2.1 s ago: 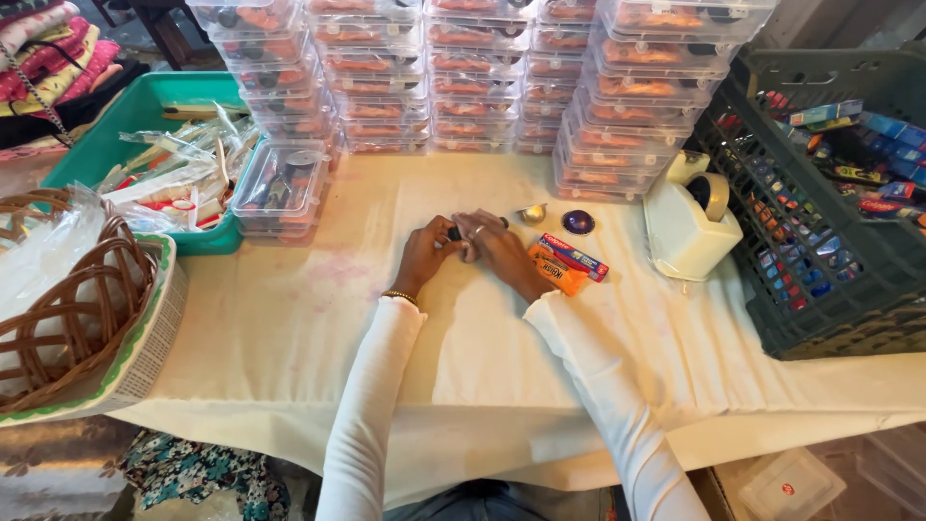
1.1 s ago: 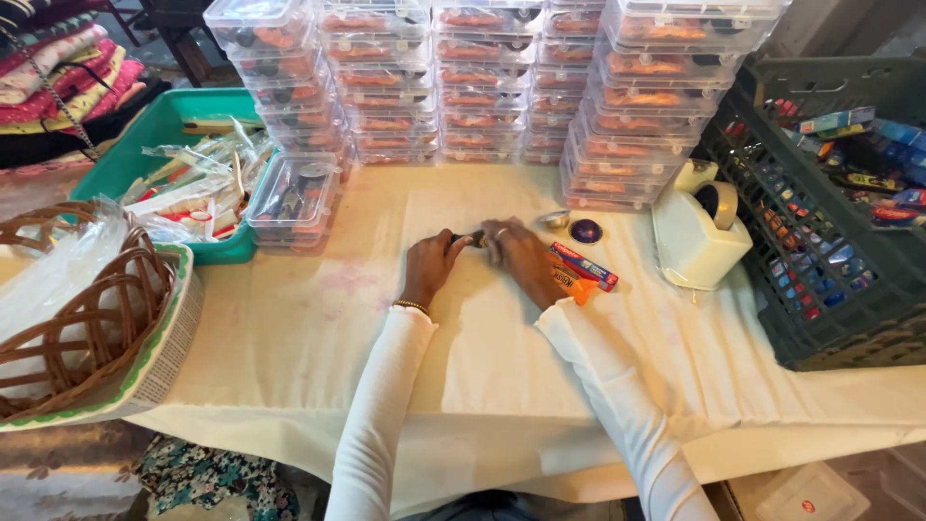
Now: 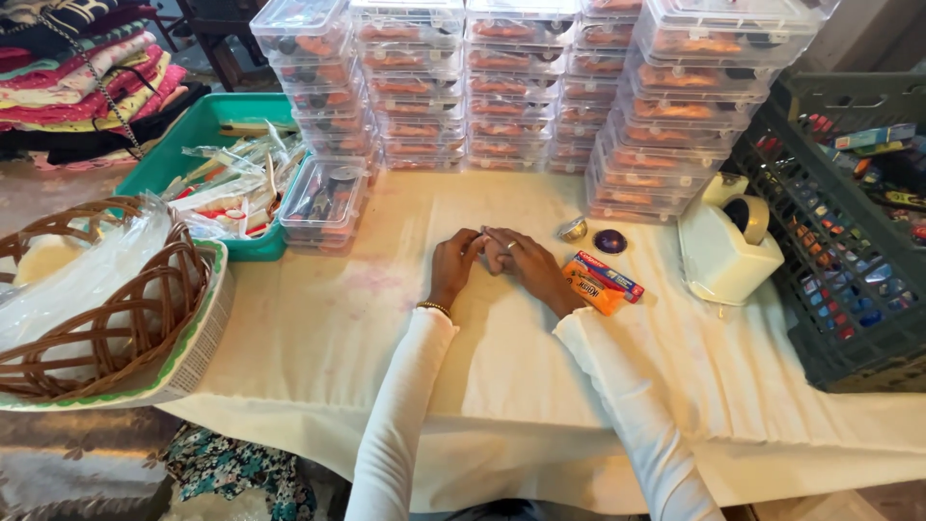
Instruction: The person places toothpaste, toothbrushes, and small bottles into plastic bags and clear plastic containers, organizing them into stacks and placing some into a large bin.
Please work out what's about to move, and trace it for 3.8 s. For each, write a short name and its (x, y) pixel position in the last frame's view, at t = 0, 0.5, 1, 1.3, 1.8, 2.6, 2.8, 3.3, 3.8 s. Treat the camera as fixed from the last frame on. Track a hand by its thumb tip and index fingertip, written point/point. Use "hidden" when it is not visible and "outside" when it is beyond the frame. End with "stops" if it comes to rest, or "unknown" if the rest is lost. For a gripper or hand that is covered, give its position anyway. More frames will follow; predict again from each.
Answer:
small pinkish-brown wiping cloth: (493, 256) (518, 246) (502, 247) (518, 245) (531, 242) (503, 240) (493, 243) (497, 244) (520, 243)
left hand: (484, 237)/(479, 239) (476, 231)/(474, 229) (489, 246)/(485, 248) (487, 242)/(481, 242) (480, 238)/(480, 238) (482, 239)/(481, 240) (481, 240)/(481, 242) (479, 256)/(485, 241) (486, 244)/(478, 233)
right hand: (503, 262)/(489, 230) (525, 254)/(524, 237) (515, 245)/(501, 228) (520, 247)/(515, 225) (533, 235)/(523, 235) (509, 254)/(503, 238) (502, 251)/(493, 235) (502, 256)/(493, 236) (521, 246)/(517, 227)

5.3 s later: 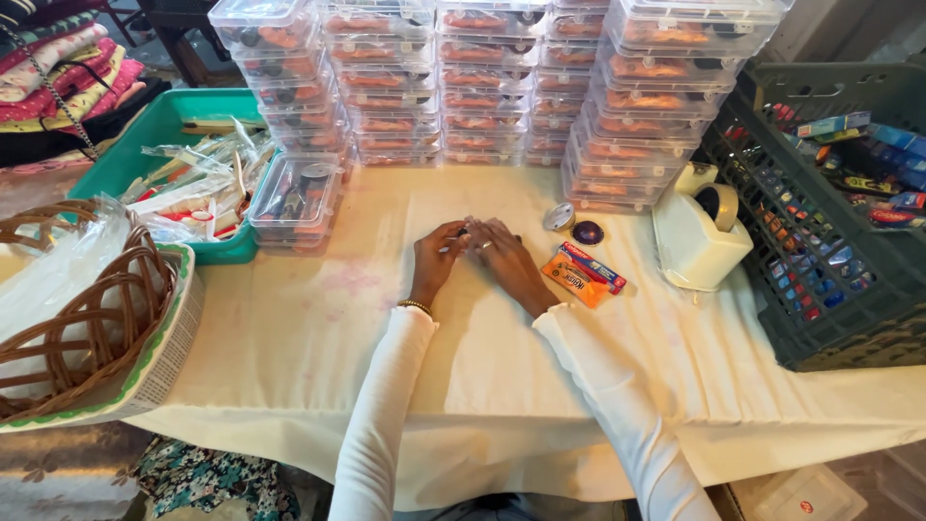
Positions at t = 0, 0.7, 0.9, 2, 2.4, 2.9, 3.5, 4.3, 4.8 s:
small dark green bottle: (477, 239) (475, 236) (473, 236) (477, 233) (487, 239) (489, 243) (485, 238) (453, 224) (460, 223)
small pinkish-brown wiping cloth: (475, 237) (475, 245) (477, 240) (489, 239) (504, 242) (514, 237) (506, 243) (481, 241) (490, 221)
left hand: (467, 237)/(463, 222) (466, 229)/(468, 234) (462, 226)/(461, 227) (461, 226)/(463, 219) (473, 229)/(471, 222) (475, 229)/(474, 257) (473, 230)/(468, 232) (435, 213)/(449, 223) (476, 233)/(481, 231)
right hand: (484, 248)/(472, 223) (485, 249)/(474, 230) (484, 241)/(475, 221) (480, 248)/(493, 222) (519, 220)/(513, 244) (524, 224)/(518, 224) (513, 223)/(508, 233) (479, 240)/(483, 228) (492, 231)/(492, 216)

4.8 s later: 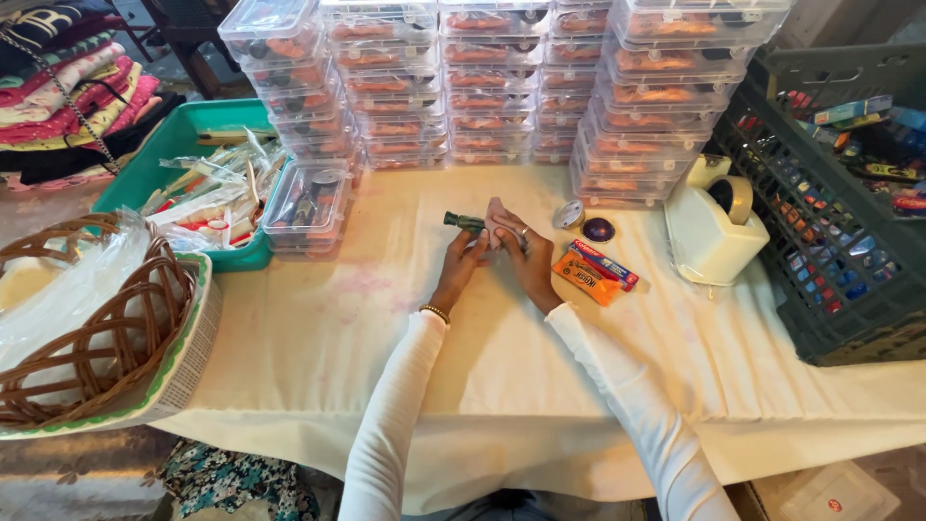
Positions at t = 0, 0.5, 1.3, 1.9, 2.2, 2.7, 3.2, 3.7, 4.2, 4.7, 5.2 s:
small dark green bottle: (467, 223) (459, 220) hidden hidden (490, 243) stops
small pinkish-brown wiping cloth: (496, 220) (501, 215) (489, 238) (491, 246) (501, 251) (499, 251) (501, 252) stops
left hand: (483, 233)/(488, 230) (462, 225)/(468, 223) (480, 245)/(481, 233) (475, 246)/(482, 229) (479, 250)/(489, 229) (483, 256)/(481, 235) (473, 248)/(481, 235) (491, 254)/(488, 231) stops
right hand: (499, 231)/(499, 215) (507, 224)/(508, 205) (489, 248)/(489, 219) (491, 253)/(494, 230) (497, 234)/(503, 258) (496, 241)/(508, 241) (498, 240)/(509, 246) (509, 229)/(514, 239) stops

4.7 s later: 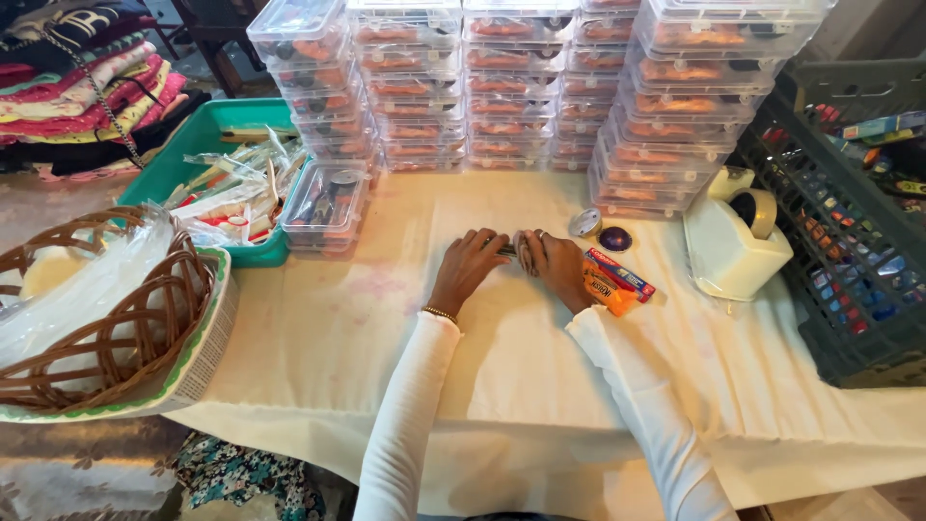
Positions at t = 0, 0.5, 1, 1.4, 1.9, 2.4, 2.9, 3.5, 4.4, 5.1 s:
small pinkish-brown wiping cloth: (525, 252) (521, 253) (522, 253) (521, 253) (523, 253) (521, 254) (520, 255) (531, 234) (547, 231) (538, 236)
right hand: (526, 234)/(529, 244) (525, 234)/(530, 243) (527, 232)/(530, 240) (525, 235)/(531, 243) (526, 234)/(530, 243) (526, 235)/(530, 245) (524, 234)/(526, 250) (529, 227)/(525, 230) (548, 220)/(538, 232) (540, 225)/(535, 237)

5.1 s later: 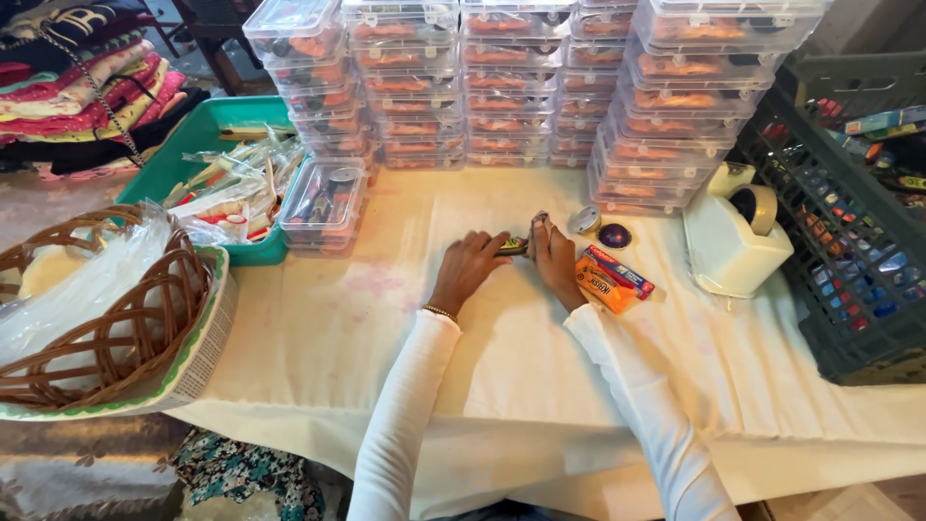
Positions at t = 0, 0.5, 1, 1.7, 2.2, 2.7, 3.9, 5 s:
small dark green bottle: (512, 246) (516, 243) (511, 225) (538, 236) (535, 243) (518, 224) (533, 252) (515, 244)
small pinkish-brown wiping cloth: (537, 233) (536, 233) (556, 222) (544, 236) (561, 228) (518, 235) (549, 235) (536, 239)
left hand: (510, 261)/(507, 235) (497, 251)/(512, 227) (510, 242)/(497, 220) (526, 265)/(518, 259) (520, 252)/(528, 267) (510, 258)/(502, 250) (533, 269)/(521, 260) (511, 262)/(500, 249)
right hand: (538, 222)/(534, 234) (538, 219)/(529, 241) (589, 214)/(552, 212) (532, 220)/(532, 232) (564, 210)/(549, 214) (515, 228)/(508, 231) (541, 218)/(535, 230) (540, 215)/(523, 227)

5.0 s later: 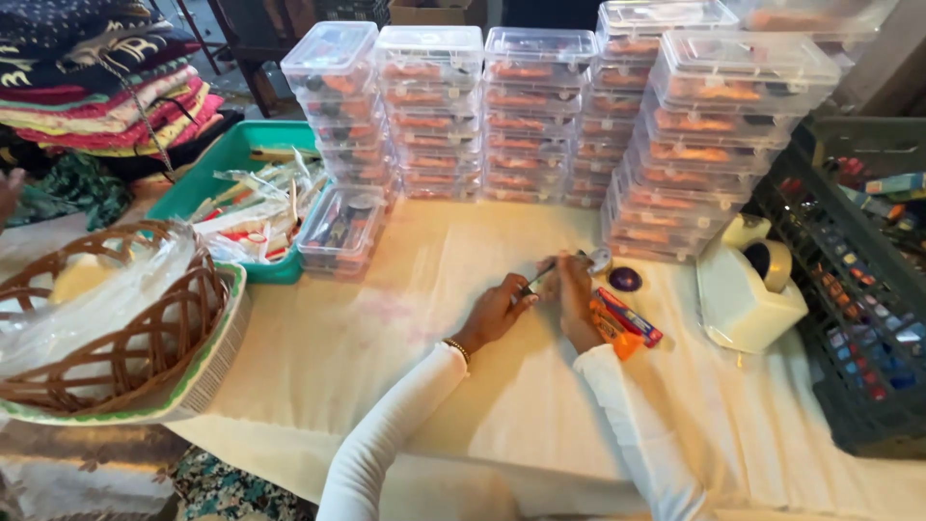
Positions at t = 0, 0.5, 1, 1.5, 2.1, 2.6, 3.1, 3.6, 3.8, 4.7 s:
small dark green bottle: (538, 281) (545, 278) (552, 293) (530, 279) (540, 294) (548, 270) (524, 250) (506, 265) (510, 272) (516, 265)
small pinkish-brown wiping cloth: (560, 276) (547, 292) (555, 306) (533, 286) (550, 288) (551, 276) (532, 265) (526, 268) (521, 273) (528, 266)
left hand: (534, 298)/(523, 285) (552, 332)/(534, 307) (548, 333)/(532, 313) (536, 310)/(516, 283) (534, 326)/(520, 302) (540, 302)/(524, 289) (522, 256)/(526, 231) (508, 263)/(512, 245) (506, 269)/(510, 260) (508, 259)/(508, 262)
right hand: (565, 254)/(547, 264) (536, 285)/(536, 283) (559, 278)/(553, 289) (524, 267)/(514, 273) (556, 261)/(549, 267) (532, 269)/(534, 271) (521, 270)/(535, 247) (535, 282)/(532, 251) (544, 282)/(526, 252) (521, 283)/(534, 246)

